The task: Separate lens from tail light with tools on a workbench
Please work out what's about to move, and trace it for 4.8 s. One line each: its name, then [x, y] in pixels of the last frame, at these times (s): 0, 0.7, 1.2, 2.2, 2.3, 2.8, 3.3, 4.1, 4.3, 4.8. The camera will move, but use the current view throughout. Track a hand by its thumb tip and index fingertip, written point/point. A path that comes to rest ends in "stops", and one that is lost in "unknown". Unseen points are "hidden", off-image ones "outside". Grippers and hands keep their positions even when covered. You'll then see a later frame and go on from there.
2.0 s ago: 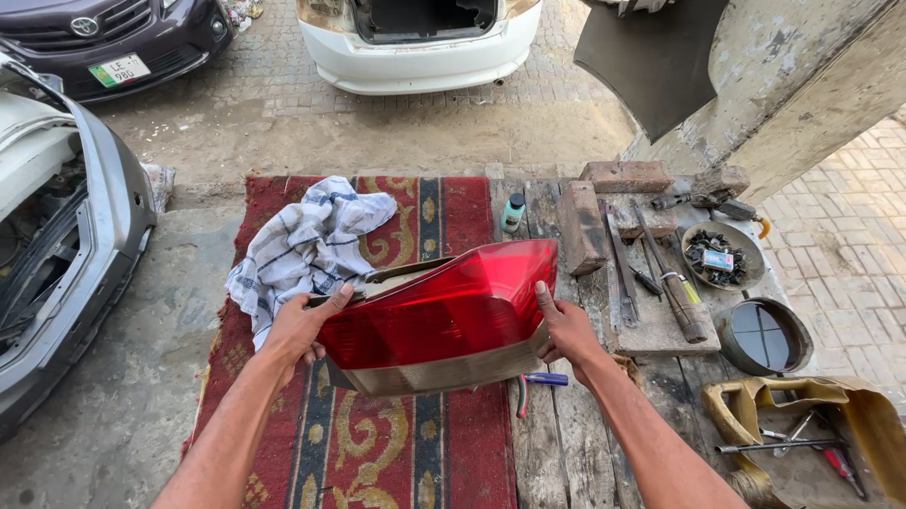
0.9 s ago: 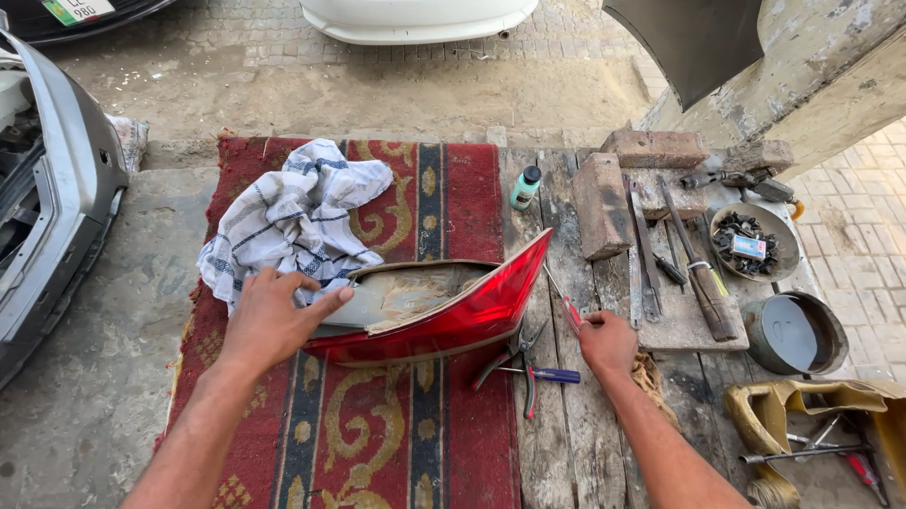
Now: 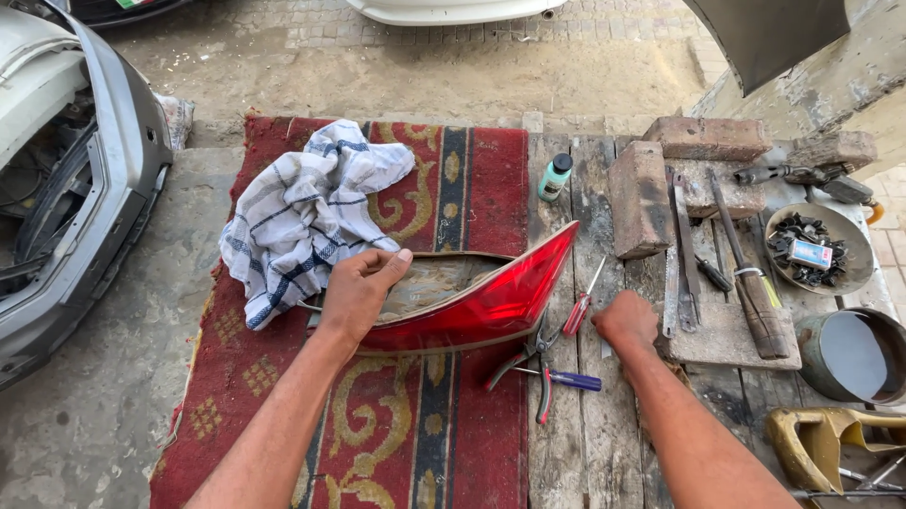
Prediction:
red and clear tail light: [453, 301] [459, 306] [439, 312] [445, 306] [440, 303] [433, 296] [447, 296] [440, 304] stops
flat metal cutter blade: hidden hidden [547, 292] [496, 253] [501, 246] [538, 239] [572, 234] stops
red and black pliers: [534, 361] [534, 361] [534, 361] [534, 361] [544, 340] [627, 275] [610, 249] stops
left hand: [408, 252]/[408, 263] [411, 261]/[414, 265] [519, 332]/[522, 280] [474, 255]/[472, 262] [485, 247]/[482, 253] [549, 206]/[544, 217] [561, 223]/[559, 230] [564, 238]/[556, 250] stops
right hand: [598, 319]/[611, 322] [599, 324]/[601, 323] [574, 272]/[579, 264] [515, 390]/[552, 345] [509, 377]/[550, 352] [605, 282]/[616, 275] [581, 255]/[600, 242] stops

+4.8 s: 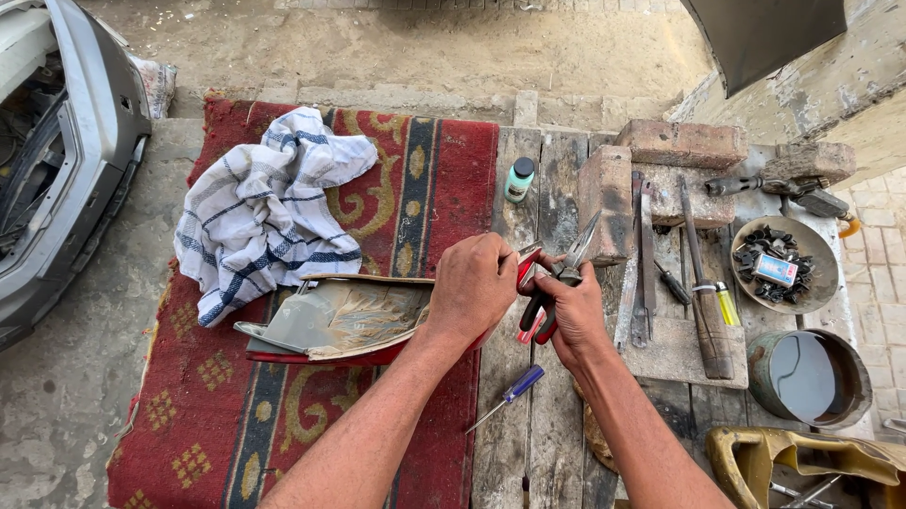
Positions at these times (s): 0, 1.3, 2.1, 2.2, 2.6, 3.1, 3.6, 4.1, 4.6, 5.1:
red and clear tail light: [379, 320] [379, 318] [379, 312] [381, 312] [384, 317] [381, 313] [390, 308] [384, 302] [392, 305] [393, 300]
flat metal cutter blade: [527, 252] [526, 251] [523, 252] [527, 252] [520, 257] [520, 254] [501, 233] [492, 310] [485, 372] [483, 373]
red and black pliers: [562, 274] [562, 247] [564, 246] [568, 246] [562, 257] [581, 237] [589, 272] [573, 330] stops
blue-handled screwdriver: [508, 396] [508, 396] [508, 396] [508, 396] [508, 396] [508, 396] [508, 396] [508, 396] [532, 375] [570, 205]
left hand: [512, 255]/[501, 267] [514, 264]/[504, 271] [514, 265]/[501, 272] [514, 265]/[503, 272] [510, 262]/[498, 274] [509, 259]/[499, 270] [488, 243]/[485, 255] [511, 252]/[505, 262] [473, 379]/[475, 393] [491, 287]/[478, 258]
right hand: [534, 276]/[559, 260] [567, 265]/[554, 228] [574, 272]/[554, 232] [574, 274]/[552, 242] [573, 289]/[549, 248] [586, 261]/[567, 223] [587, 288]/[581, 255] [524, 376]/[523, 352] [531, 370]/[534, 370] [581, 183]/[622, 146]

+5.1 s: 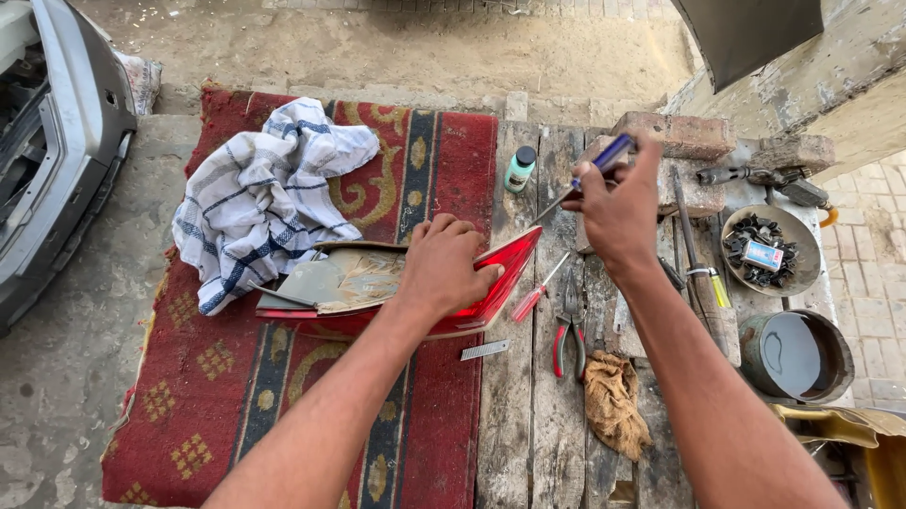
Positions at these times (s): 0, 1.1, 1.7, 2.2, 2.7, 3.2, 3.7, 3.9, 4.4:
red and clear tail light: [396, 287] [391, 308] [394, 308] [394, 311] [396, 315] stops
blue-handled screwdriver: [583, 180] [555, 238] [576, 271] [554, 274] [540, 295] [555, 291] [560, 293] [561, 295] [581, 291]
left hand: [496, 271]/[482, 244] [513, 300]/[508, 277] [499, 289]/[497, 305] [502, 295]/[501, 307] [505, 302]/[501, 310] [508, 306]/[506, 313] [506, 307]/[505, 310] stops
right hand: [589, 164]/[626, 129] [551, 204]/[545, 161] [580, 162]/[575, 187] [560, 165]/[557, 195] [545, 179]/[543, 215] [558, 181]/[581, 209] [561, 187]/[586, 209] [559, 190]/[583, 212] [618, 171]/[617, 204]

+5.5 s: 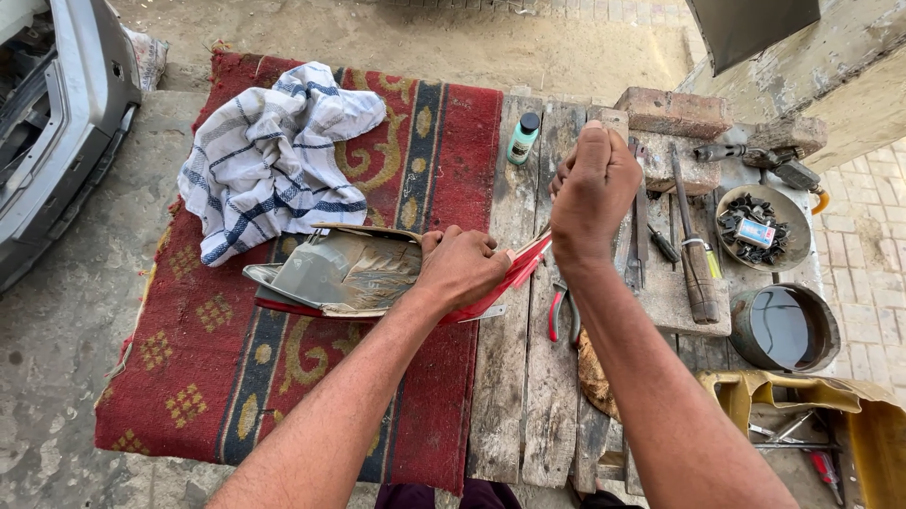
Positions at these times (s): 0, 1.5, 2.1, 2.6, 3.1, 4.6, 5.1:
red and clear tail light: [394, 273] [396, 274] [395, 271] [395, 268] [397, 274] [388, 280] [396, 254]
blue-handled screwdriver: [556, 215] [585, 217] [567, 206] [577, 207] [572, 209] [581, 208] [672, 123]
left hand: [508, 257]/[499, 260] [498, 260]/[502, 260] [499, 256]/[500, 255] [500, 254]/[501, 262] [499, 256]/[498, 268] [462, 287]/[455, 261] [437, 243]/[447, 223]
right hand: [590, 132]/[572, 167] [637, 152]/[601, 186] [569, 206]/[563, 201] [583, 206]/[573, 195] [580, 203]/[568, 193] [588, 203]/[586, 188] [718, 85]/[730, 117]

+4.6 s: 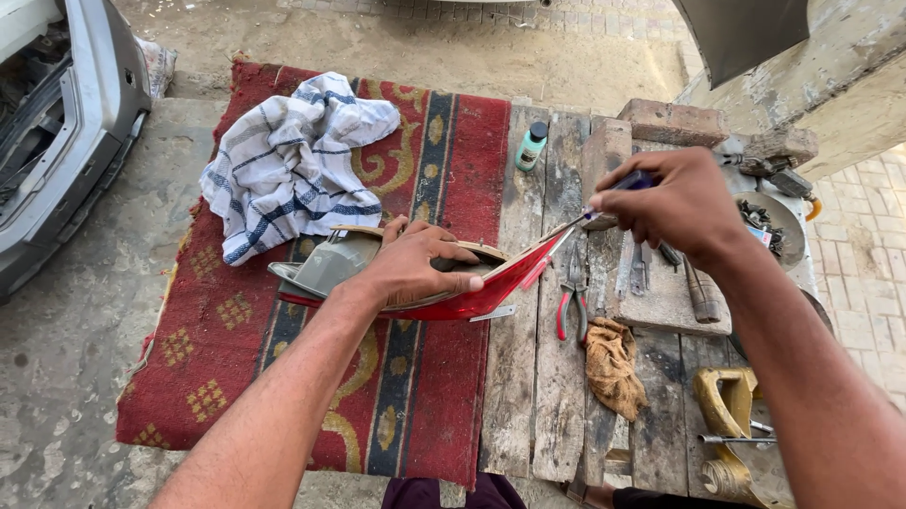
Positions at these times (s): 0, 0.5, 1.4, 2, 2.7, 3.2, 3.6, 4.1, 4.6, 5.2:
red and clear tail light: [413, 277] [420, 253] [410, 221] [416, 260] [418, 262] [412, 254] [417, 256] [423, 252] [429, 238] [463, 248]
blue-handled screwdriver: [597, 208] [683, 130] [494, 278] [499, 346] [502, 347] [498, 345] [497, 352] [507, 347] [504, 332] [614, 246]
left hand: [484, 283]/[475, 260] [461, 242]/[466, 225] [429, 176]/[397, 166] [422, 210]/[402, 201] [392, 141]/[414, 187] [375, 117]/[414, 180] [374, 117]/[415, 178] [383, 102]/[430, 174] [426, 195]/[426, 170] [462, 219]/[449, 236]
right hand: [605, 204]/[602, 190] [725, 96]/[735, 125] [511, 235]/[508, 244] [502, 297]/[503, 305] [501, 300]/[504, 308] [492, 302]/[497, 309] [490, 316]/[496, 316] [506, 304]/[510, 312] [499, 295]/[506, 301] [642, 213]/[638, 218]

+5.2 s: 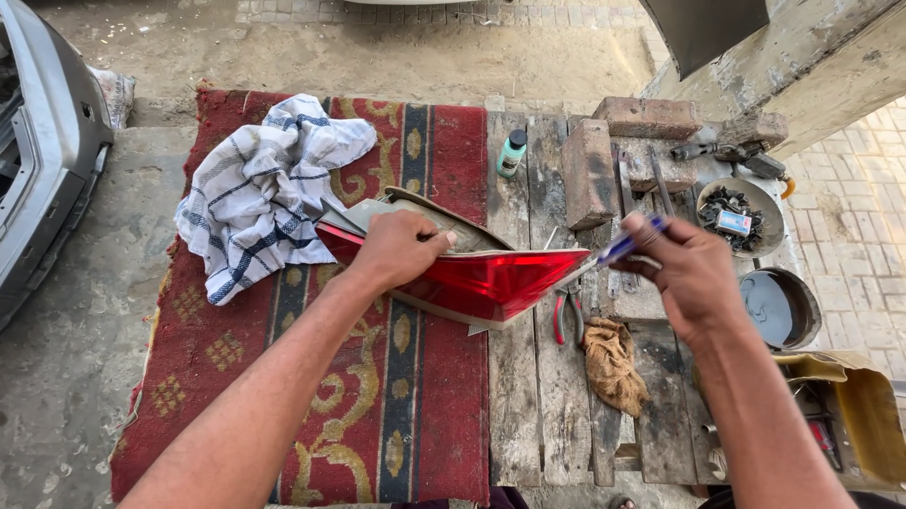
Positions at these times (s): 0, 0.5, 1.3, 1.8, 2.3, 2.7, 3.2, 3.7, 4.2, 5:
blue-handled screwdriver: [604, 256] [568, 220] [570, 228] [565, 247] [566, 259] [575, 260] [568, 275] [557, 275] [556, 281] [595, 271]
left hand: [449, 240]/[438, 258] [489, 261]/[489, 264] [485, 269]/[479, 277] [491, 266]/[478, 279] [490, 273]/[478, 281] [483, 279]/[470, 289] [490, 288]/[472, 296] [493, 289]/[476, 297] [498, 286]/[478, 300] [497, 282]/[476, 297]
right hand: [630, 222]/[626, 226] [576, 186]/[587, 192] [573, 195]/[585, 203] [565, 249]/[554, 236] [581, 251]/[566, 253] [590, 251]/[570, 251] [580, 262]/[564, 264] [565, 264]/[561, 267] [564, 277]/[557, 279] [610, 261]/[595, 260]

